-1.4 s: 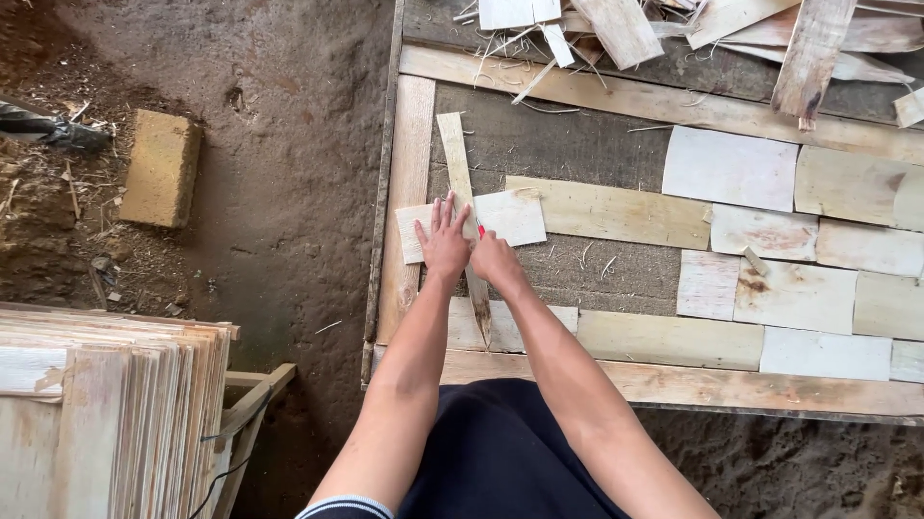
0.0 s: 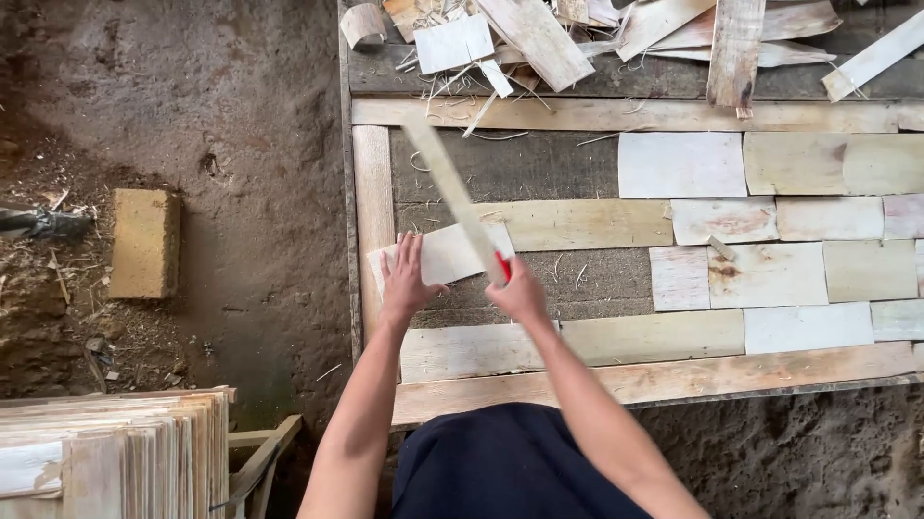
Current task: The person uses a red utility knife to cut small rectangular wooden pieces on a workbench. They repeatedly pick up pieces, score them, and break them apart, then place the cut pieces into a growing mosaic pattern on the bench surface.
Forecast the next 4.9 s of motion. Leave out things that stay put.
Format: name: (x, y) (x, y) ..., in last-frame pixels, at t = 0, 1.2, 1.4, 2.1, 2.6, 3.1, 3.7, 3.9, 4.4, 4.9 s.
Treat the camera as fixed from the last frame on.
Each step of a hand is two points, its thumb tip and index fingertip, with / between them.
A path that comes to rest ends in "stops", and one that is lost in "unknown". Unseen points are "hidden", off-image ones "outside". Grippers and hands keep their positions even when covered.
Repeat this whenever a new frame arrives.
red utility knife: (502, 267) (598, 323) (622, 334) (638, 349) (611, 335) (615, 310) (613, 309) (607, 314) (606, 280) (567, 253)
narrow pointed wood strip: (455, 195) (560, 59) stops
pale veneer piece with a knot: (440, 257) (518, 305) (540, 314) (619, 311) (619, 302) (615, 303) (587, 297) (563, 303) (547, 302) (477, 289)
left hand: (447, 294)/(421, 236) (512, 346)/(504, 274) (531, 352)/(529, 281) (631, 362)/(601, 267) (662, 359)/(629, 268) (666, 353)/(626, 266) (634, 297)/(568, 254) (579, 269)/(528, 261) (522, 295)/(513, 280) (430, 301)/(408, 288)
right hand: (490, 290)/(502, 272) (577, 280)/(571, 292) (610, 289)/(592, 298) (646, 288)/(606, 325) (601, 294)/(582, 308) (602, 300)/(587, 309) (608, 305)/(589, 297) (580, 349)/(579, 315) (586, 285)/(591, 278) (543, 268)/(552, 263)

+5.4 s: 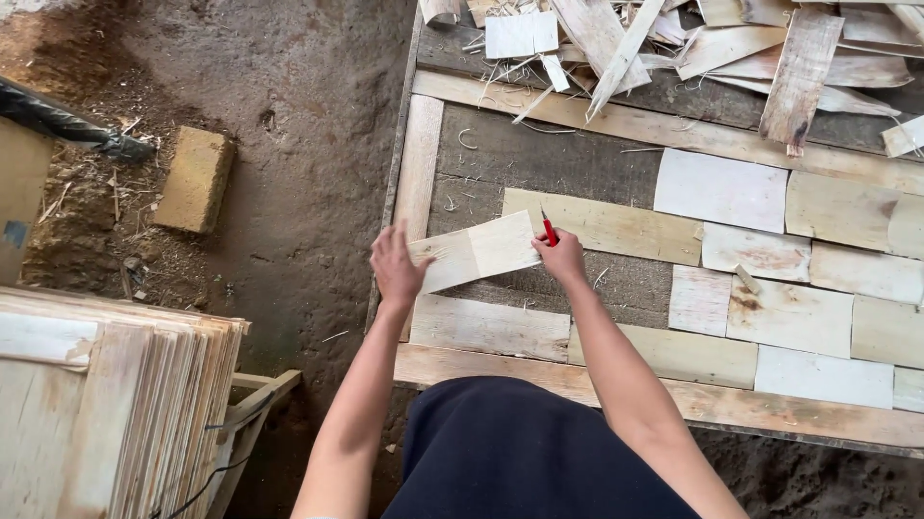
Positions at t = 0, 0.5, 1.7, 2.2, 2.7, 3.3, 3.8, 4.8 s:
red utility knife: (549, 231) (483, 238) (472, 241) (471, 243) (476, 260) (484, 282) (512, 312) (544, 266)
left hand: (432, 259)/(405, 219) (449, 290)/(450, 243) (451, 287)/(447, 243) (452, 284)/(446, 242) (452, 283)/(446, 240) (451, 283)/(446, 241) (455, 287)/(440, 230) (470, 281)/(436, 217)
right hand: (533, 244)/(535, 241) (476, 253)/(483, 244) (473, 252)/(480, 255) (473, 257)/(479, 258) (480, 275)/(486, 274) (490, 297)/(495, 298) (503, 316)/(502, 317) (511, 277)/(542, 260)

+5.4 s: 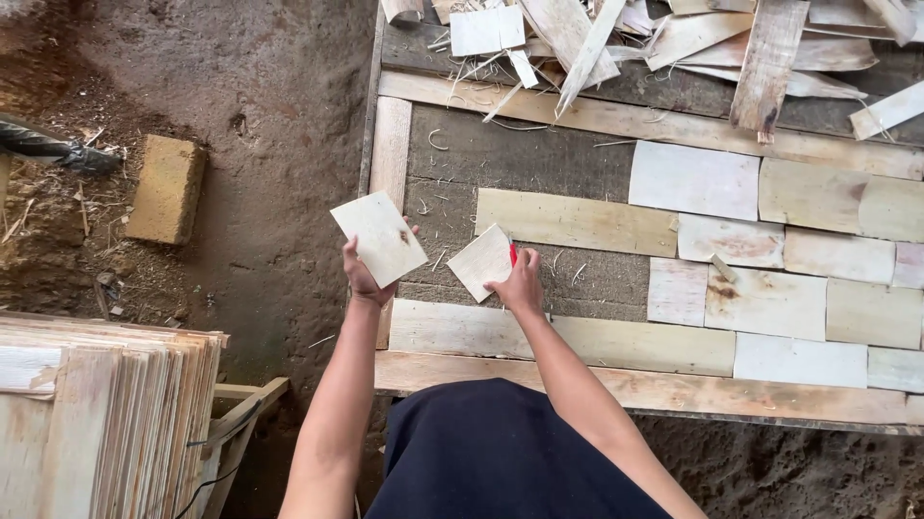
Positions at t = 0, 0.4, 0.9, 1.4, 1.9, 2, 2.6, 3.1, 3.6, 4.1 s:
red utility knife: (513, 254) (553, 252) (515, 222) (497, 216) (491, 212) (493, 213) (497, 211) (501, 212) (474, 217) (479, 219)
pale veneer piece with a knot: (380, 238) (397, 217) (434, 209) (448, 210) stops
plain square veneer offcut: (482, 262) (507, 251) (605, 152) stops
left hand: (351, 234)/(381, 209) (386, 227)/(382, 227) (425, 224)/(423, 226) (424, 236)/(408, 219) (419, 238)/(400, 212) (420, 238)/(403, 213) stops
right hand: (485, 286)/(516, 254) (532, 248)/(546, 246) (490, 218)/(500, 220) (477, 218)/(487, 213) (474, 219)/(479, 212) (476, 218)/(480, 211) (481, 217)/(484, 210) (484, 219)/(488, 211) (474, 227)/(467, 209) (474, 231)/(471, 210)

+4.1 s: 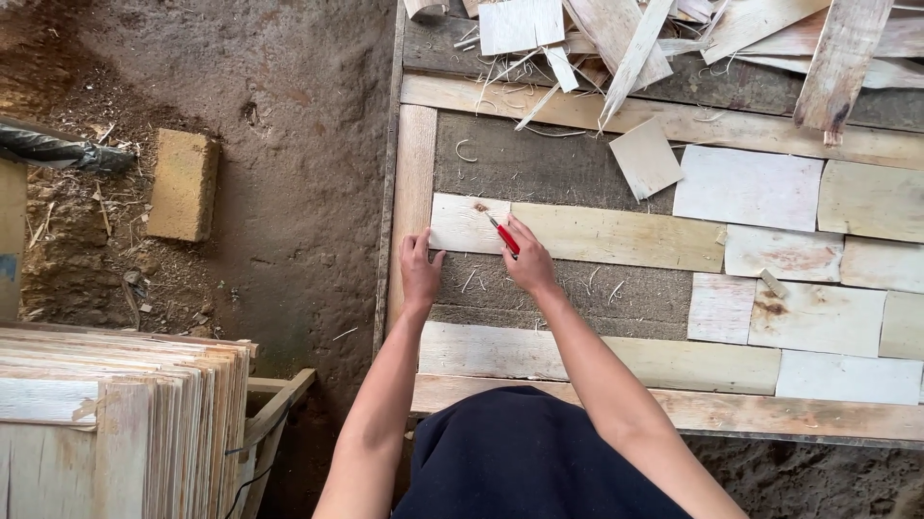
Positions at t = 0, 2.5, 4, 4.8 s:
red utility knife: (507, 238) (732, 228) (787, 110) (745, 368)
plain square veneer offcut: (645, 159) (645, 159) (687, 72) (699, 24)
small wood chip: (772, 284) (706, 248) (690, 98) (695, 22)
right hand: (502, 251)/(499, 228) (714, 244)/(721, 242) (755, 115)/(761, 120) (729, 354)/(725, 352)

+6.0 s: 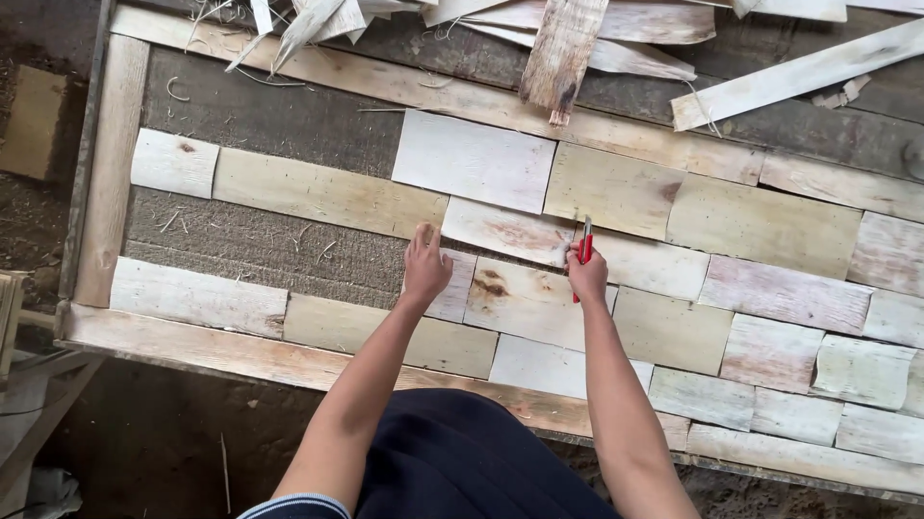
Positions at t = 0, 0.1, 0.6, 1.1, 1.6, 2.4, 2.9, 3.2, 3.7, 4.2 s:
red utility knife: (583, 257) (585, 254) (586, 259) (587, 263) (588, 262) (600, 256) (574, 306) (572, 335) (559, 387) (543, 428)
left hand: (446, 259)/(440, 229) (447, 260)/(441, 230) (447, 263)/(442, 237) (447, 265)/(444, 240) (448, 267)/(445, 240) (443, 269)/(440, 239) (405, 307)/(408, 289) (392, 326)/(397, 312) (398, 350)/(405, 341) (410, 367)/(418, 363)
right hand: (570, 253)/(570, 246) (571, 254)/(572, 246) (571, 257)/(572, 248) (572, 258)/(574, 250) (572, 260)/(574, 251) (587, 253)/(585, 249) (559, 302)/(557, 299) (557, 331)/(554, 330) (544, 382)/(541, 378) (534, 415)/(526, 417)

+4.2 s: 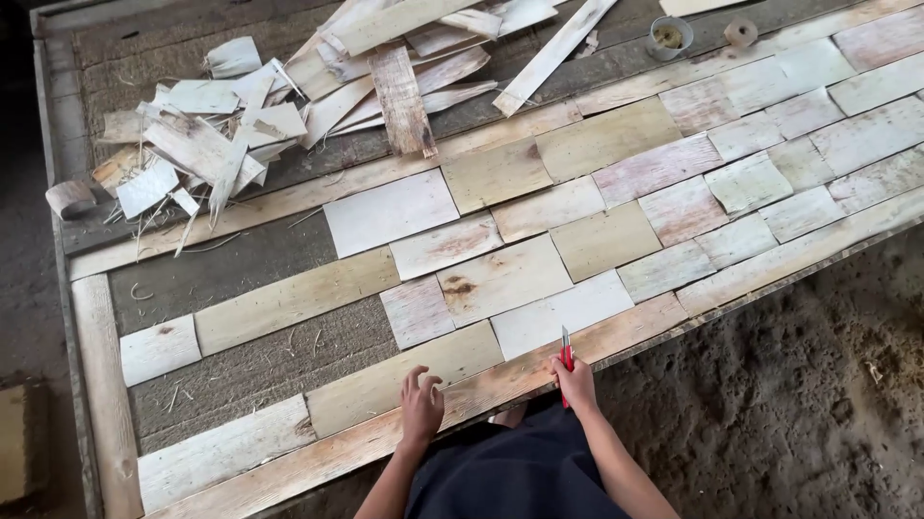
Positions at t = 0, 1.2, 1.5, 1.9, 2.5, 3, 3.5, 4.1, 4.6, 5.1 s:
red utility knife: (566, 360) (636, 238) (635, 234) (632, 232) (614, 192) (609, 208) (575, 157) (560, 150) stops
tan veneer rectangle with a brown spot: (497, 174) (500, 174) (500, 173) (517, 132) (535, 183) (541, 231) (513, 179) (501, 170) stops
left hand: (436, 387)/(440, 379) (509, 202)/(514, 190) (507, 203)/(516, 193) (522, 159)/(529, 151) (528, 216)/(505, 202) (494, 251)/(472, 241) (470, 204)/(452, 196) (463, 199)/(447, 189) stops
right hand: (553, 355)/(549, 363) (627, 241)/(621, 246) (624, 238)/(619, 243) (622, 236)/(617, 242) (596, 190)/(595, 186) (591, 213)/(591, 204) (561, 166)/(560, 160) (548, 158)/(546, 153) stops

